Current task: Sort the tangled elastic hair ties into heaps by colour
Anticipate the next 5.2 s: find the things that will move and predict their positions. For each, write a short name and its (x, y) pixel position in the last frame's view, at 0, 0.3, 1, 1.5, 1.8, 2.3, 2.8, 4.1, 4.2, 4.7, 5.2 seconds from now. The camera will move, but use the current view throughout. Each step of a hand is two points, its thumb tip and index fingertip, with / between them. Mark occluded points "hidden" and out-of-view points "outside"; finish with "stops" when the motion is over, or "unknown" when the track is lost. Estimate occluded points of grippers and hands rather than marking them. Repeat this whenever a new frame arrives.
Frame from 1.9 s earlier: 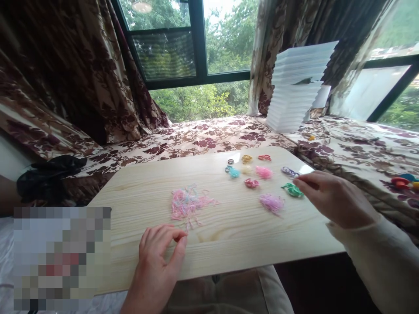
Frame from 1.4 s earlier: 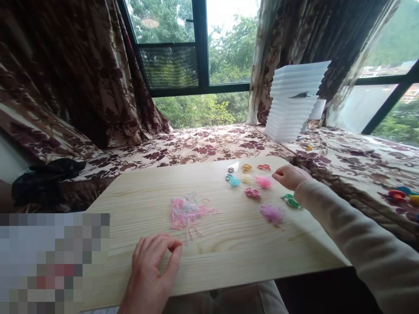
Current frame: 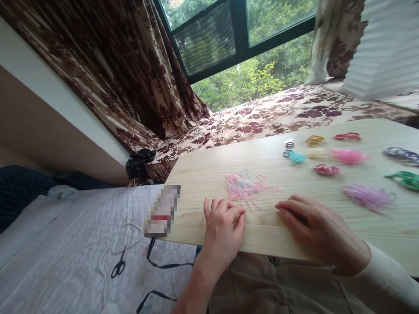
thin pink hair tie: (251, 207) (251, 207) (255, 208) (258, 208) (257, 207) (267, 209) (274, 210) stops
left hand: (241, 212)/(248, 214) (235, 209)/(240, 210) (250, 212)/(260, 208) (256, 206)/(256, 209) (255, 203)/(256, 207) (263, 210)/(266, 214) (259, 206)/(265, 211) (255, 209)/(260, 219) (255, 210)/(260, 220) (261, 211)/(267, 224) (259, 211)/(265, 222)

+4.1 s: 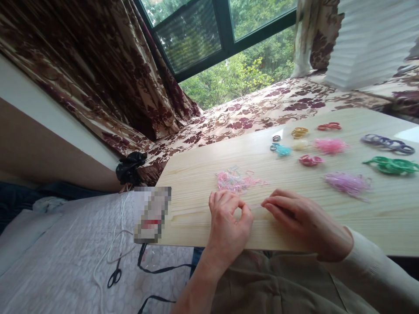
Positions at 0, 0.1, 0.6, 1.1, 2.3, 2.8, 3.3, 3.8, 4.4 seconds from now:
thin pink hair tie: (261, 205) (262, 205) (262, 205) (263, 206) (365, 141) hidden hidden hidden hidden
left hand: (243, 205)/(248, 214) (243, 205)/(248, 215) (248, 207)/(254, 219) (246, 206)/(252, 217) (229, 202)/(233, 196) (229, 204)/(232, 198) (229, 204)/(233, 198) (226, 203)/(232, 197) (237, 214)/(245, 209)
right hand: (266, 204)/(262, 211) (266, 206)/(261, 210) (267, 208)/(261, 209) (268, 204)/(264, 212) (370, 138)/(368, 145) unknown

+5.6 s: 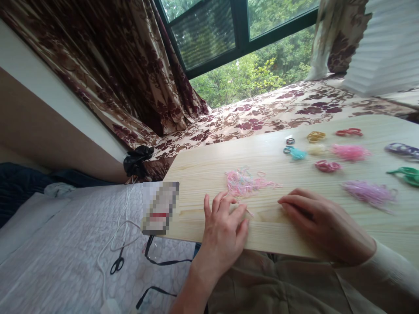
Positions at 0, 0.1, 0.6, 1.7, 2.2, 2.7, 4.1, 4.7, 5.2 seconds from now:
thin pink hair tie: (249, 213) (250, 215) (249, 219) (268, 211) (274, 208) (278, 206) (275, 203) (277, 205) (279, 206)
left hand: (243, 219)/(249, 207) (244, 217)/(252, 209) (241, 212)/(247, 215) (263, 212)/(269, 216) (266, 212)/(272, 216) (267, 209)/(269, 207) (265, 207)/(269, 214) stops

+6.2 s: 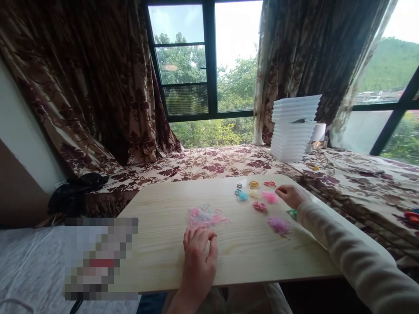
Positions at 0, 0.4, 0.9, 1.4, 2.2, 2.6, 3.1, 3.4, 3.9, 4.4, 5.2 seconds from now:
thin pink hair tie: hidden hidden hidden hidden hidden hidden (194, 237) (200, 233) (225, 230) (229, 230) hidden
left hand: (211, 237)/(218, 239) (211, 237)/(217, 239) (208, 235)/(213, 236) (188, 237)/(194, 235) (190, 240)/(196, 237) (188, 241)/(193, 238) (189, 238)/(192, 242) (196, 237)/(201, 239) (218, 232)/(223, 233) (221, 232)/(226, 233) (191, 230)/(195, 226)
right hand: (276, 190)/(276, 195) (280, 191)/(278, 193) (234, 226)/(231, 229) (235, 227)/(232, 230) (235, 228)/(232, 231) (235, 228)/(232, 231) (235, 228)/(232, 231) (235, 228)/(232, 232) (233, 232)/(228, 231) (233, 229)/(230, 234) unknown

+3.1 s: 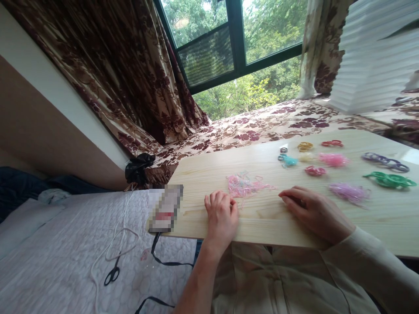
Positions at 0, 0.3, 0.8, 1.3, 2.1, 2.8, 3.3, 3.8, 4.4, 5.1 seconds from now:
thin pink hair tie: (236, 201) (243, 199) (272, 196) (277, 197) hidden hidden hidden hidden hidden hidden
thin pink hair tie: hidden hidden hidden hidden hidden hidden hidden hidden (241, 196) (252, 199)
left hand: (232, 203)/(235, 206) (238, 202)/(244, 204) (263, 199)/(269, 199) (267, 198)/(273, 199) (232, 195)/(236, 192) (232, 195)/(236, 193) (232, 199)/(237, 197) (236, 199)/(240, 200) (237, 197)/(241, 202) (247, 199)/(253, 204)

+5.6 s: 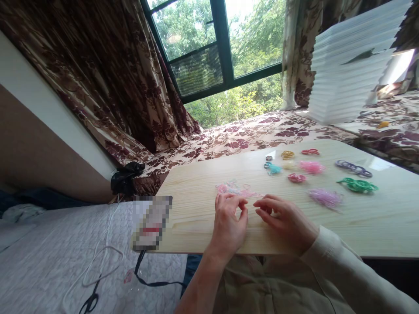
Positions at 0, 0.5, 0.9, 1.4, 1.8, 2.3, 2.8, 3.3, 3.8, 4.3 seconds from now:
thin pink hair tie: (248, 205) (252, 202) (257, 205) (325, 170) (299, 156) (296, 160) hidden hidden hidden hidden
left hand: (242, 207)/(249, 204) (244, 207)/(255, 199) (237, 205)/(246, 196) (221, 210)/(224, 200) (220, 210)/(223, 202) (221, 210)/(223, 202) (223, 211)/(227, 206) (226, 211)/(232, 204) (222, 216)/(228, 210) (215, 211)/(220, 208)
right hand: (258, 208)/(253, 209) (258, 207)/(254, 207) (259, 204)/(257, 209) (326, 169)/(326, 174) (300, 153)/(300, 157) (290, 155)/(294, 155) (282, 198)/(283, 201) (262, 203)/(258, 206) stops

